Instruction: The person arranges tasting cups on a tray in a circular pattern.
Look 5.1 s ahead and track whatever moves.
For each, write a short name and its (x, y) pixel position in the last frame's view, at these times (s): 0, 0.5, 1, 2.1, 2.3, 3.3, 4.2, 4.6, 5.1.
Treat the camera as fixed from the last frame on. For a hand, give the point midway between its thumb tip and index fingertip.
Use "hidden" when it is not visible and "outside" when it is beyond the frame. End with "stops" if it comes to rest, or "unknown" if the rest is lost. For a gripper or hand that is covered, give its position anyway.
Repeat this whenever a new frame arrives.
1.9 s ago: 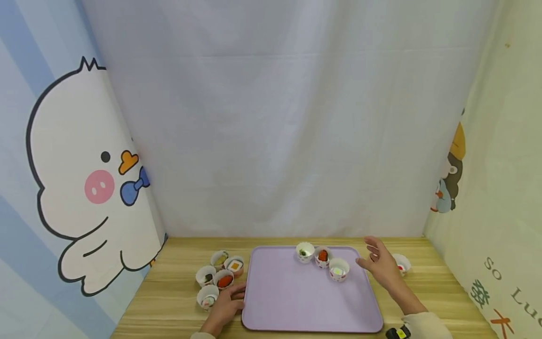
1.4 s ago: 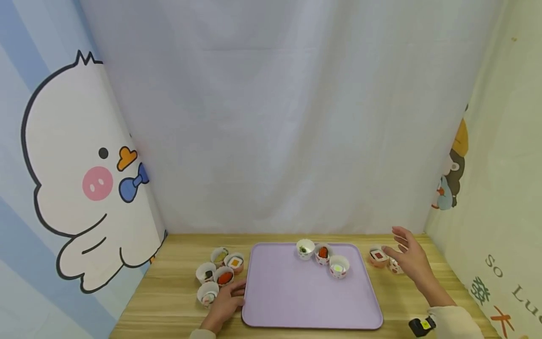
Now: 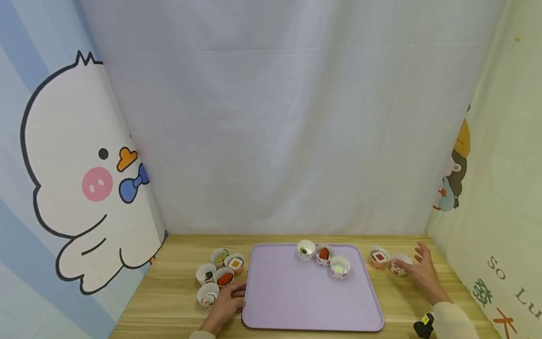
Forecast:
white cup with red-dotted sushi: (401, 264) (401, 263) (402, 263) (409, 269) (410, 269) (401, 269) (372, 282) (359, 287) (349, 288)
right hand: (396, 246) (390, 250) (389, 253) (394, 259) (395, 260) (386, 259) (358, 271) (347, 278) (337, 279)

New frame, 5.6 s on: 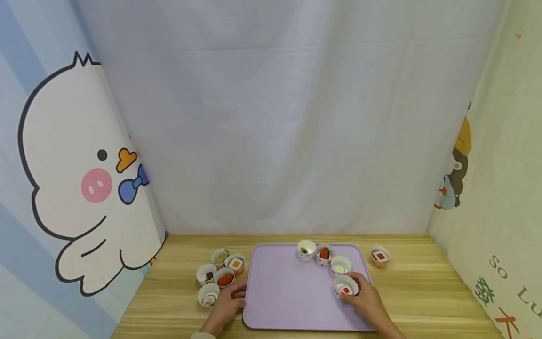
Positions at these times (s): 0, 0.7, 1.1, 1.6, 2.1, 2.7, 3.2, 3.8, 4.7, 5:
right hand: (335, 280) (335, 279) (338, 275) (341, 259) (347, 250) (364, 241) (373, 242) (374, 245) (370, 251) (369, 251)

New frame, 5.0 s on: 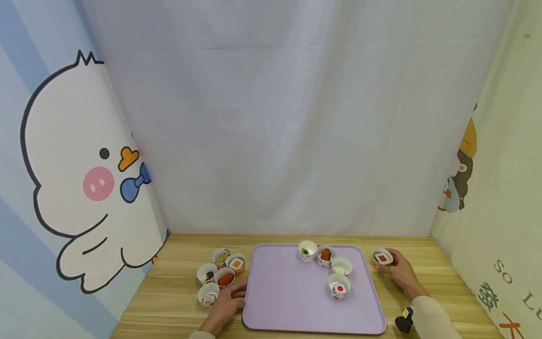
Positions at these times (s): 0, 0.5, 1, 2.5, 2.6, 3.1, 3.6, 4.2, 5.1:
pink cup with square red-centered sushi: (383, 259) (383, 259) (391, 265) (391, 276) (389, 276) (373, 287) (355, 297) (344, 306) (336, 307)
right hand: (371, 253) (370, 253) (377, 258) (377, 267) (374, 267) (358, 277) (342, 288) (332, 299) (327, 301)

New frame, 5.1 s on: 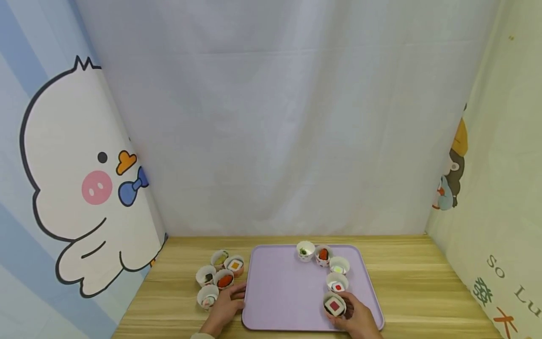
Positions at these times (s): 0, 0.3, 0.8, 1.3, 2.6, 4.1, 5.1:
right hand: (326, 300) (327, 299) (330, 296) (338, 289) (365, 268) (363, 279) (362, 279)

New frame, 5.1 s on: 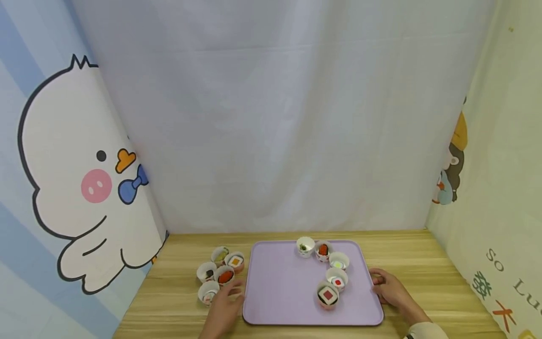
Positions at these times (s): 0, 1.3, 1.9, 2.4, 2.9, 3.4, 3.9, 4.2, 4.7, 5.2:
white cup with pale pink-green sushi: (208, 293) (208, 293) (208, 293) (208, 293) (208, 294) (205, 295) (207, 285) (216, 277) (247, 272) (277, 276)
left hand: (243, 282) (211, 277) (211, 282) (213, 285) (213, 286) (211, 286) (213, 276) (221, 268) (250, 264) (278, 269)

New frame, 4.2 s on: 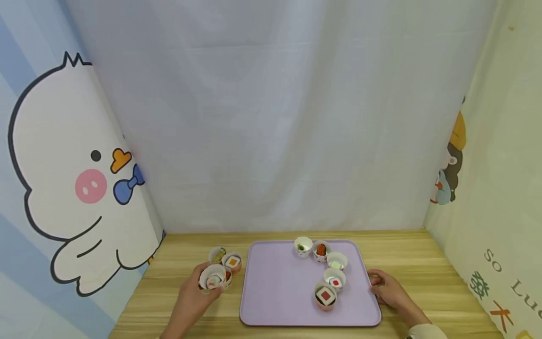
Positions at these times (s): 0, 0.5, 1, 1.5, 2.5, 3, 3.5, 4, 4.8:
white cup with pale pink-green sushi: (213, 278) (244, 273) (274, 277) (288, 281) (300, 290) (303, 292) stops
left hand: (218, 268) (248, 265) (275, 270) (287, 274) (299, 284) (300, 286) (298, 284) (288, 276) (257, 260)

